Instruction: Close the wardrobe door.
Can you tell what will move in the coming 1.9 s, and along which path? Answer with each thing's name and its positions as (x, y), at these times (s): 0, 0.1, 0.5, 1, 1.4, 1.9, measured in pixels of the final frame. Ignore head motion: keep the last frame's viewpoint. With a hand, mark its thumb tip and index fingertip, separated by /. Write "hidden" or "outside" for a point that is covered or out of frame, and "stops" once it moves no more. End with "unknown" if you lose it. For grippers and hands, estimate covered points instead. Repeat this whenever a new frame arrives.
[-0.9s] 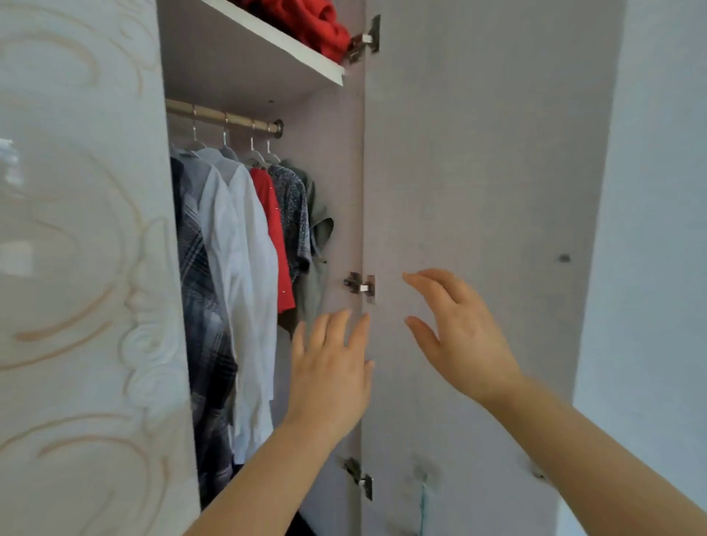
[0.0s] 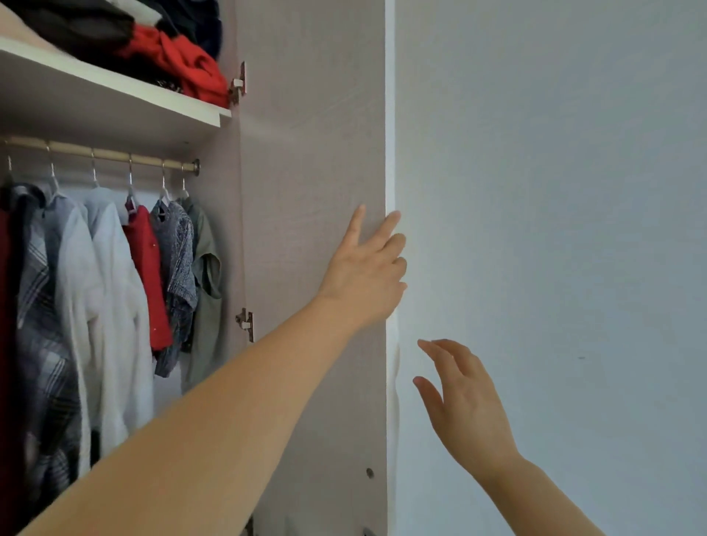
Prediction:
white wardrobe door with gold swirls: (318, 282) (321, 285) (269, 300) (131, 298) (102, 289) (83, 289)
left hand: (404, 272)/(396, 255) (400, 271)/(388, 256) (287, 284)/(292, 263) (23, 291)/(42, 253) outside outside
right hand: (419, 384)/(424, 345) (408, 376)/(413, 339) (294, 401)/(307, 338) (23, 434)/(47, 359) outside outside

